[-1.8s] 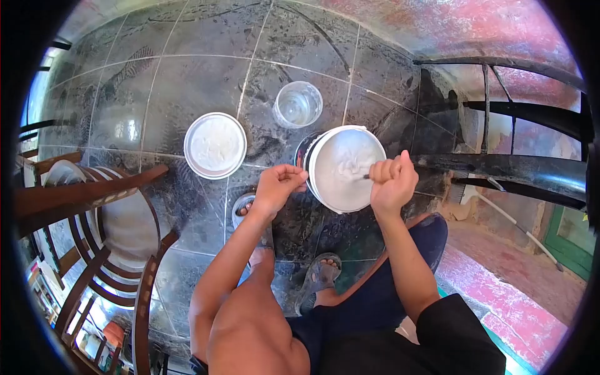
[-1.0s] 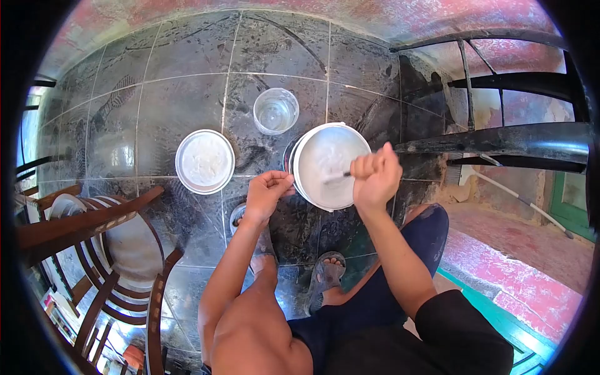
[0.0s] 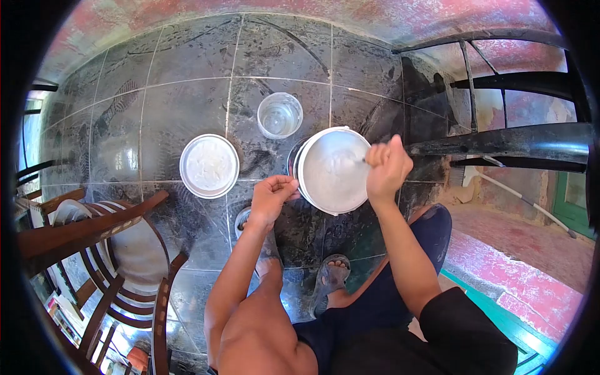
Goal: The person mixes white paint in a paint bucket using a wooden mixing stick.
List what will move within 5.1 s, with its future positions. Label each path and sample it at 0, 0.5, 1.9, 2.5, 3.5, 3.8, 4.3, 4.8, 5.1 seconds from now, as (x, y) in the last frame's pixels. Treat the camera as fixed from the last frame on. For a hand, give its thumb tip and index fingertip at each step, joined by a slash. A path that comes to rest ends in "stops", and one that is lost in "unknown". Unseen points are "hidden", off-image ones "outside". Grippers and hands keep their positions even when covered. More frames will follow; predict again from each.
paint-coated wooden mixing stick: (362, 161) (359, 175) hidden (331, 149) hidden hidden hidden hidden hidden
right hand: (399, 139)/(390, 166) (392, 151)/(385, 178) (348, 127)/(342, 155) (352, 127)/(345, 152) (350, 168)/(350, 169) (348, 169)/(348, 170) (364, 202)/(365, 200) (363, 179)/(362, 177) (332, 201)/(331, 197)

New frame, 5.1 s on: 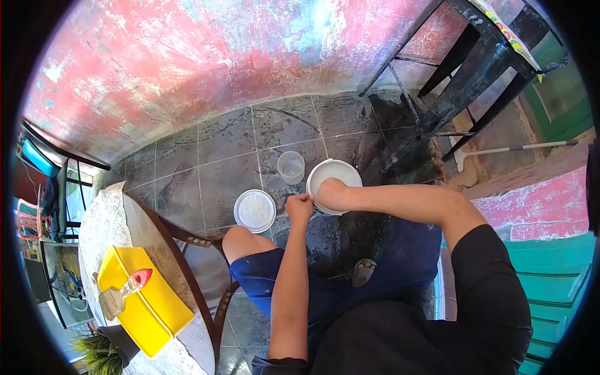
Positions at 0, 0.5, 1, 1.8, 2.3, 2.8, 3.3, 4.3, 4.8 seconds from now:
paint-coated wooden mixing stick: hidden hidden hidden (328, 171) (323, 173) (323, 175) (327, 175) (323, 182) (325, 188)
right hand: (330, 202)/(330, 201) (346, 202)/(347, 202) (346, 200)/(347, 199) (339, 176)/(340, 174) (335, 177)/(335, 174) (335, 178)/(335, 176) (338, 177)/(338, 175) (335, 185)/(335, 183) (336, 192)/(338, 190)

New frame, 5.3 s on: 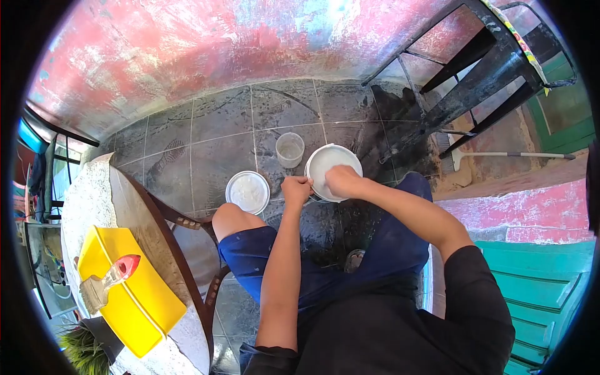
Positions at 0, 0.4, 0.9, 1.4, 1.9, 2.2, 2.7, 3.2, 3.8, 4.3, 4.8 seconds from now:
paint-coated wooden mixing stick: (335, 172) (342, 172) (351, 171) (350, 162) (336, 158) hidden hidden hidden (334, 180) (343, 165) (343, 184)
right hand: (336, 185)/(337, 183) (359, 184)/(358, 180) (359, 175)/(359, 172) (357, 165)/(357, 163) (344, 163)/(343, 162) (345, 190)/(345, 187) (351, 183)/(350, 180) (351, 176)/(353, 173) (341, 181)/(347, 181) (344, 171)/(353, 174) (349, 181)/(355, 182)

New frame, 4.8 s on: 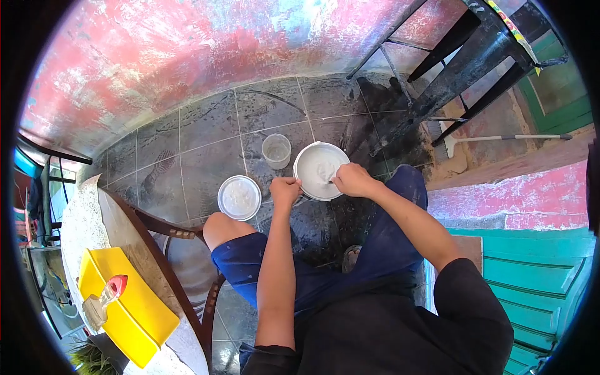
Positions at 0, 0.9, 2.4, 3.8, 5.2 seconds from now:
paint-coated wooden mixing stick: (331, 182) (318, 171) (339, 167) (338, 160) (331, 174)
right hand: (337, 179)/(344, 179) (321, 163)/(321, 170) (352, 143)/(347, 160) (355, 142)/(347, 157) (344, 148)/(337, 166)

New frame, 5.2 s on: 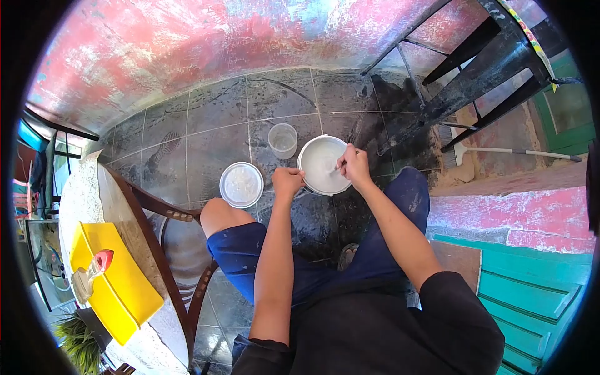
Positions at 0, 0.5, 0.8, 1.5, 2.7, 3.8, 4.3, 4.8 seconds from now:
paint-coated wooden mixing stick: (336, 169) (343, 153) (339, 162) (336, 170) (339, 160) (338, 163) (347, 152) (342, 164)
right hand: (351, 143)/(342, 161) (365, 137)/(353, 152) (359, 139)/(348, 156) (351, 144)/(342, 163) (359, 140)/(347, 155) (356, 140)/(347, 156) (364, 136)/(354, 150) (354, 143)/(345, 159)

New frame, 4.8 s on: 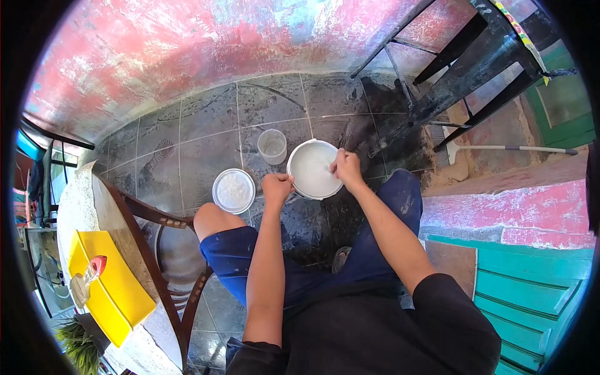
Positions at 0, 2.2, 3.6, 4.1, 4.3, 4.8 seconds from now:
left hand: (291, 177)/(291, 177) (206, 291)/(200, 276) unknown
right hand: (342, 146)/(334, 162) (354, 142)/(342, 157) unknown

